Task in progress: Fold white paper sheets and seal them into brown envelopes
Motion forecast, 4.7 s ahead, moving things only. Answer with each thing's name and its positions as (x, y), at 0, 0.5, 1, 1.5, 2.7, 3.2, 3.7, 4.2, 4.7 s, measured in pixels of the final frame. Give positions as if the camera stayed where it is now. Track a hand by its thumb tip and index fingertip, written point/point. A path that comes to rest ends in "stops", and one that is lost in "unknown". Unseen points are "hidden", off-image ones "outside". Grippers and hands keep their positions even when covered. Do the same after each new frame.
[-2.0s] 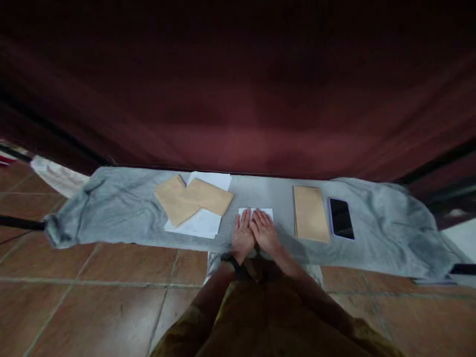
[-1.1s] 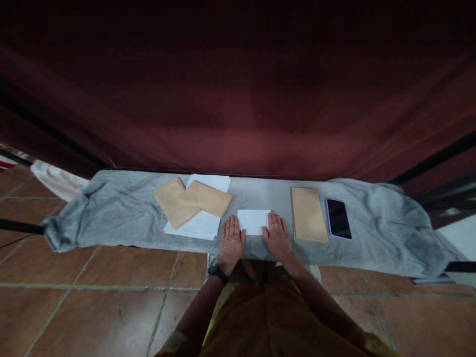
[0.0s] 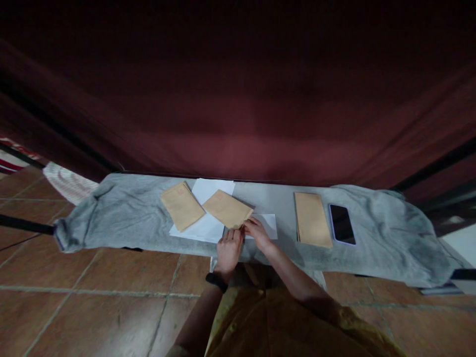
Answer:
brown paper envelope: (228, 210) (234, 212) (245, 230) (248, 235) (255, 241) (267, 247) (264, 246) (238, 239) (232, 238)
left hand: (239, 236)/(240, 235) (249, 242)/(249, 233) (254, 249)/(260, 220) (256, 253)/(262, 224) (262, 257)/(270, 231) (254, 259)/(262, 233) (259, 258)/(271, 235) (240, 252)/(239, 226) (232, 252)/(238, 226)
right hand: (242, 221)/(241, 221) (249, 229)/(246, 224) (269, 240)/(263, 237) (272, 240)/(268, 241) unknown

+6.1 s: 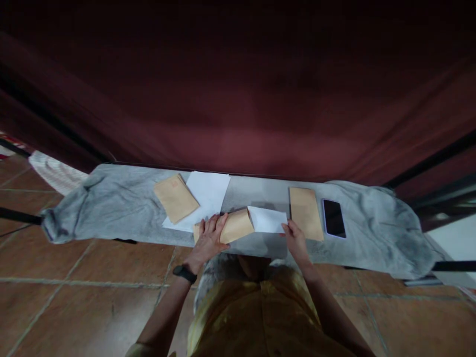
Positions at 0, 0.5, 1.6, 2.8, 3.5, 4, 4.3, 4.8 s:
brown paper envelope: (225, 228) (228, 228) (239, 231) (250, 220) (258, 206) (254, 210) stops
left hand: (226, 243)/(225, 216) (229, 244)/(228, 215) (239, 246)/(243, 217) (245, 235)/(238, 212) (252, 229)/(245, 214) (254, 224)/(256, 212) (269, 210)/(269, 198) (268, 212)/(268, 200)
right hand: (283, 225)/(282, 227) (278, 225)/(278, 232) (266, 235)/(260, 234) unknown

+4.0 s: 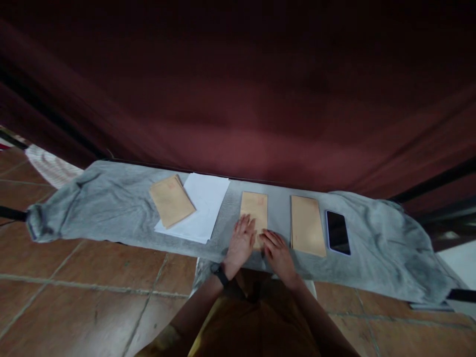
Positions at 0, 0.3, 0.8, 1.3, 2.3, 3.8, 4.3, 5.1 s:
left hand: (252, 234)/(255, 220) (269, 219)/(269, 206) (267, 222)/(268, 208) (263, 242)/(267, 227) (261, 255)/(267, 244) (258, 253)/(265, 245) (257, 252)/(262, 248) (255, 252)/(260, 246)
right hand: (268, 247)/(258, 237) (265, 247)/(258, 237) (265, 247)/(258, 237) (269, 241)/(264, 231) (249, 213)/(247, 202) (247, 218)/(246, 205) (250, 228)/(243, 218) (254, 225)/(252, 213)

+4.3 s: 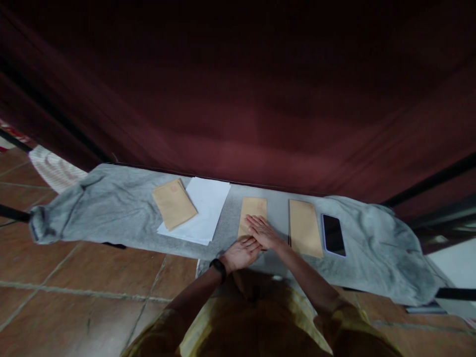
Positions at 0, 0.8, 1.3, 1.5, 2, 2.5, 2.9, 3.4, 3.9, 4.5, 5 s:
left hand: (257, 253)/(262, 249) (255, 253)/(261, 248) (255, 254)/(261, 248) (255, 254)/(261, 248) (255, 256)/(260, 250) (256, 255)/(260, 250) (259, 228)/(262, 220) (266, 216)/(267, 204) (264, 226)/(267, 214) (255, 243)/(260, 233) (248, 245)/(257, 238)
right hand: (250, 230)/(244, 221) (255, 228)/(252, 216) (255, 213)/(255, 202) (255, 216)/(255, 204) (255, 229)/(252, 217) (257, 248)/(253, 234) (256, 258)/(255, 239) (257, 256)/(255, 238) (258, 255)/(255, 239) (260, 249)/(255, 239) (262, 250)/(255, 239)

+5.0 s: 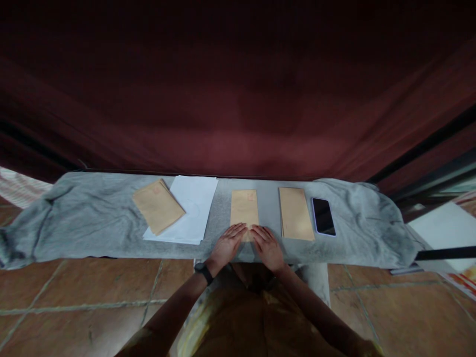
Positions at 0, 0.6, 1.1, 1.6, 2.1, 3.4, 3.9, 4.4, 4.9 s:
left hand: (240, 239)/(249, 230) (244, 234)/(250, 223) (260, 206)/(257, 191) (260, 210)/(259, 197) (252, 233)/(253, 218) (253, 225)/(254, 213) (260, 207)/(257, 195) (255, 226)/(256, 215) (236, 236)/(233, 223)
right hand: (255, 242)/(247, 232) (249, 254)/(245, 239) stops

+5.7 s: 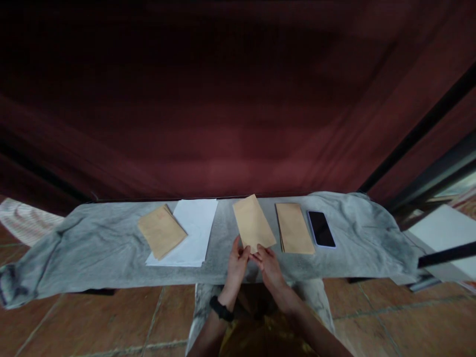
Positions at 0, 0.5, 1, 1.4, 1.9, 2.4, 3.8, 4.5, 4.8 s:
brown paper envelope: (254, 223) (250, 233) stops
left hand: (247, 246)/(241, 235) (240, 255)/(240, 244) (260, 232)/(257, 219) (262, 222)/(259, 211) (264, 238)/(264, 225) (264, 251)/(266, 237) (263, 281)/(266, 260) (246, 257)/(246, 252) (248, 252)/(246, 250)
right hand: (260, 245)/(253, 249) (260, 263)/(254, 255) (258, 267)/(255, 250) (257, 267)/(254, 250) (259, 268)/(255, 253) (265, 265)/(261, 254) (254, 235)/(253, 223) (268, 260)/(264, 249) (267, 260)/(264, 246)

